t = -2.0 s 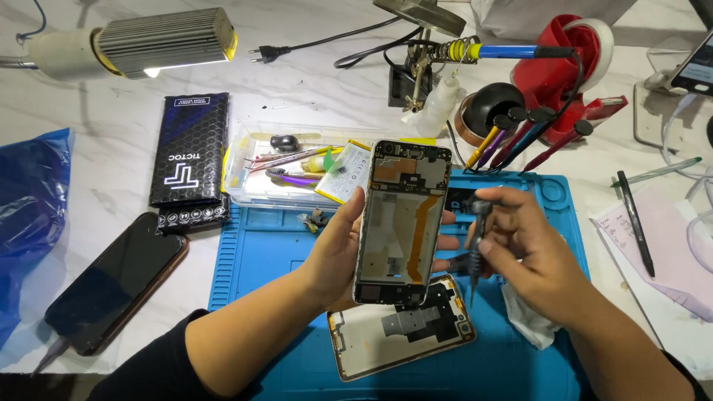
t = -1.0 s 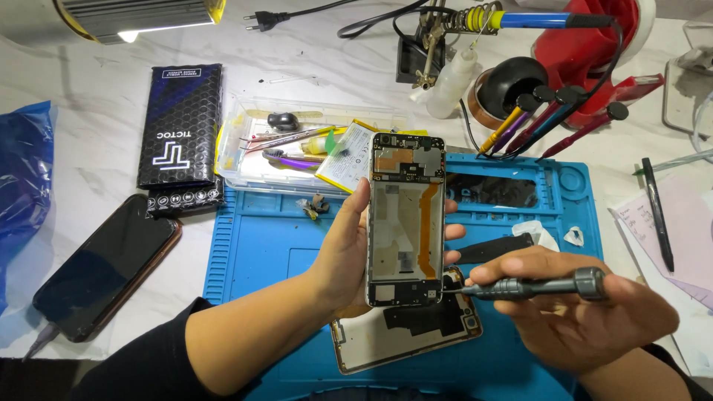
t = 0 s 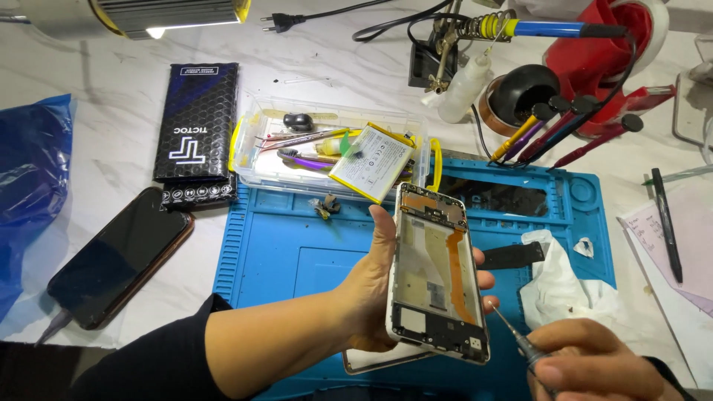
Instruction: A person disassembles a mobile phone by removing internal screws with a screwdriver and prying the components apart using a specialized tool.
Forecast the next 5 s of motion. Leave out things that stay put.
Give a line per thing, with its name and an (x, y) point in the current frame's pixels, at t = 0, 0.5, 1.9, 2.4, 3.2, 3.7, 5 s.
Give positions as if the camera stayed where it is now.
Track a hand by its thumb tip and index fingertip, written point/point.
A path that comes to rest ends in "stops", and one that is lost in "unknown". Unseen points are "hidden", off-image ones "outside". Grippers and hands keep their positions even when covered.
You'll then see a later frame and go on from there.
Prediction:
opened phone chassis with orange flex cable: (436, 271) (436, 274) (447, 282) (450, 277) (450, 270) (441, 286) (414, 246)
gray metal precision screwdriver: (533, 356) (512, 336) (518, 339) (528, 337) (536, 335) (597, 310) (522, 329)
left hand: (374, 204)/(479, 261) (370, 218)/(464, 265) (385, 214)/(477, 270) (387, 216)/(475, 268) (396, 214)/(491, 255) (401, 207)/(483, 257) (363, 189)/(452, 209)
right hand: outside (494, 371)/(501, 372) (502, 362)/(498, 350) (506, 337)/(510, 339) (508, 341)/(516, 337) (554, 322)/outside (497, 342)/(501, 299)

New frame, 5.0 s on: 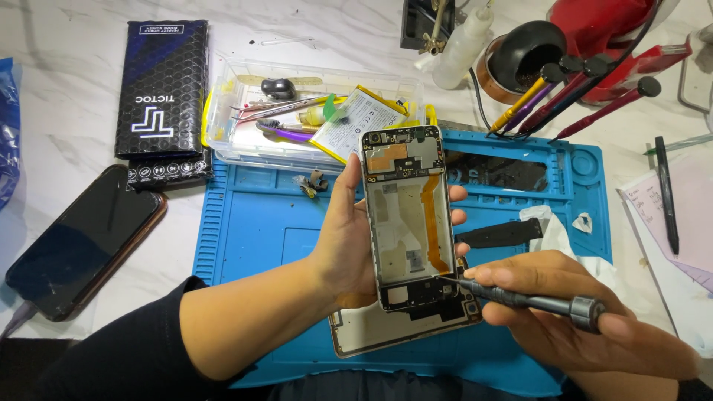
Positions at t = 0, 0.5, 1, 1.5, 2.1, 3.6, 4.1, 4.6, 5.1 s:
opened phone chassis with orange flex cable: (409, 217) (408, 216) (410, 223) (416, 224) (414, 226) (402, 208) (394, 202) (421, 223) (417, 217)
gray metal precision screwdriver: (524, 301) (518, 299) (501, 284) (507, 291) (508, 286) (512, 268) (531, 274) (578, 229) (579, 236)
left hand: (352, 155)/(450, 176) (355, 156)/(448, 176) (356, 161)/(455, 200) (365, 162)/(464, 199) (362, 164)/(460, 196) (345, 156)/(446, 169) (333, 149)/(437, 154) (392, 152)/(482, 184) (402, 152)/(472, 195)
right hand: (497, 316)/(502, 270) (485, 319)/(513, 279) (479, 289)/(567, 291) (470, 299)/(570, 299) (491, 292)/(570, 285) (470, 283)/(570, 266) (494, 281)/(606, 274) (543, 235)/(660, 190) (537, 244)/(662, 213)

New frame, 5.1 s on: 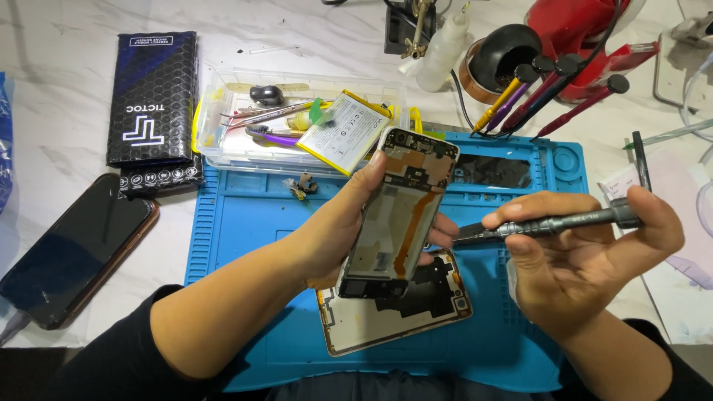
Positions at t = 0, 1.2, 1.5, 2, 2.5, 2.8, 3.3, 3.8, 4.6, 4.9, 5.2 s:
opened phone chassis with orange flex cable: (399, 215) (372, 194) (374, 197) (375, 199) (375, 199) (374, 201) (384, 206) (385, 209) (390, 210) stops
gray metal precision screwdriver: (548, 226) (504, 274) (500, 282) (495, 286) (492, 287) (479, 290) (481, 291) (474, 289) (479, 289) (476, 288) (479, 283)
left hand: (380, 152)/(451, 192) (316, 136)/(423, 147) (319, 140)/(426, 153) (319, 142)/(426, 157) (321, 142)/(426, 155) (321, 143)/(423, 159) (337, 151)/(437, 174) (335, 151)/(437, 180) (341, 153)/(438, 176) stops
right hand: (512, 237)/(619, 201) (468, 292)/(531, 258) (463, 297)/(569, 289) (546, 283)/(462, 269) (522, 282)/(461, 267) (443, 300)/(521, 303) (452, 295)/(513, 301) (448, 297)/(501, 295) (464, 299)/(518, 288) (463, 300)/(520, 285) (481, 295)/(521, 264)

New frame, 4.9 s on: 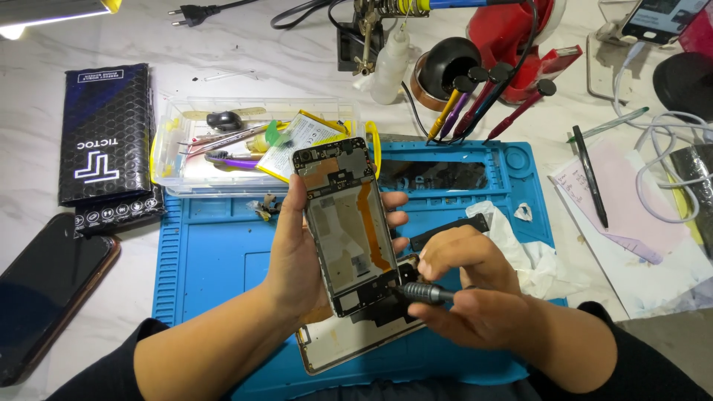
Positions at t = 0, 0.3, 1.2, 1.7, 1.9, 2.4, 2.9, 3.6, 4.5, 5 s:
opened phone chassis with orange flex cable: (346, 227) (348, 229) (341, 228) (348, 228) (346, 229) (345, 232) (347, 230) (338, 222) (355, 240) (327, 218)
gray metal precision screwdriver: (429, 293) (430, 288) (425, 298) (426, 299) (429, 302) (424, 299) (425, 288) (440, 267) (451, 224) (480, 280)
left hand: (295, 176)/(391, 189) (296, 178)/(392, 190) (286, 174)/(384, 190) (293, 173)/(398, 197) (287, 172)/(396, 192) (290, 176)/(388, 187) (292, 177)/(390, 190) (275, 169)/(379, 176) (317, 178)/(396, 191) (264, 166)/(364, 158)
right hand: (423, 305)/(461, 288) (438, 299)/(460, 268) (416, 302)/(454, 287) (425, 306)/(454, 302) (413, 307)/(461, 309) (420, 318)/(459, 301) (419, 299)/(456, 281) (417, 288)/(474, 236) (432, 232)/(492, 199) (444, 284)/(538, 285)

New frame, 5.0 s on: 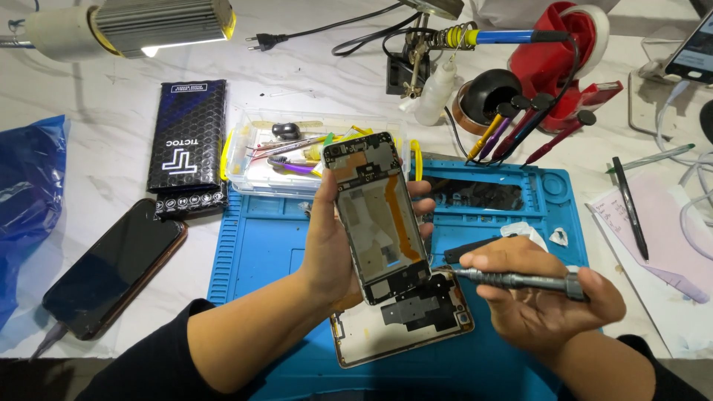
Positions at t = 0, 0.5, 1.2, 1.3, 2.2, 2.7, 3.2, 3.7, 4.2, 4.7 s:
gray metal precision screwdriver: (515, 281) (502, 281) (482, 283) (476, 287) (479, 273) (477, 268) (480, 269) (479, 279) (476, 267) (478, 268)
left hand: (329, 169)/(412, 169) (316, 171)/(412, 173) (322, 174)/(406, 167) (323, 172)/(404, 165) (330, 175)/(416, 177) (331, 175)/(415, 180) (328, 171)/(419, 183) (327, 173)/(412, 170) (329, 174)/(414, 182) (327, 176)/(411, 179)
right hand: (479, 285)/(570, 285) (468, 285)/(552, 285) (466, 293)/(518, 283) (453, 301)/(520, 296) (452, 298)/(520, 264) (473, 284)/(518, 255) (468, 283)/(514, 260) (450, 298)/(521, 279) (459, 283)/(512, 256) (447, 294)/(515, 259)

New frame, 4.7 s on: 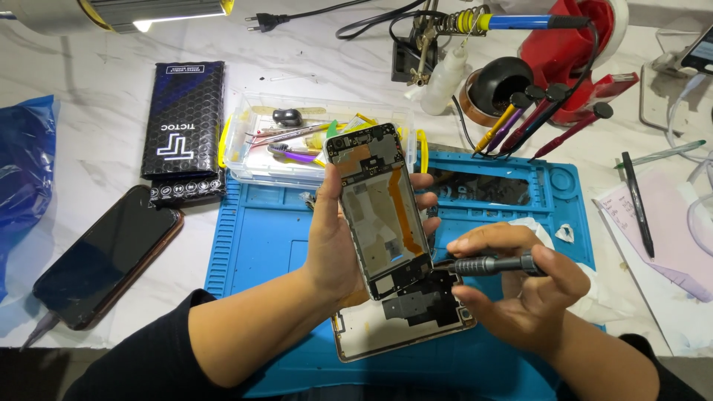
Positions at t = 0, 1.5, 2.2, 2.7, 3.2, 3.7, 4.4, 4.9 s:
opened phone chassis with orange flex cable: (379, 211) (378, 211) (380, 214) (381, 214) (402, 233) (409, 241) (395, 226) (390, 224)
gray metal precision screwdriver: (490, 265) (509, 274) (494, 269) (499, 259) (534, 249) (516, 241) (477, 301) (490, 295)
left hand: (332, 165)/(420, 170) (329, 162)/(415, 163) (329, 165)/(425, 181) (332, 163)/(426, 180) (371, 171)/(446, 196) (383, 180)/(457, 209) (349, 174)/(432, 187) (341, 172)/(427, 184)
right hand: (455, 291)/(531, 257) (472, 281)/(559, 272) (478, 285)/(539, 259) (465, 275)/(544, 241) (500, 252)/(600, 245) (482, 247)/(562, 235) (444, 312)/(527, 297) (455, 301)/(544, 299)

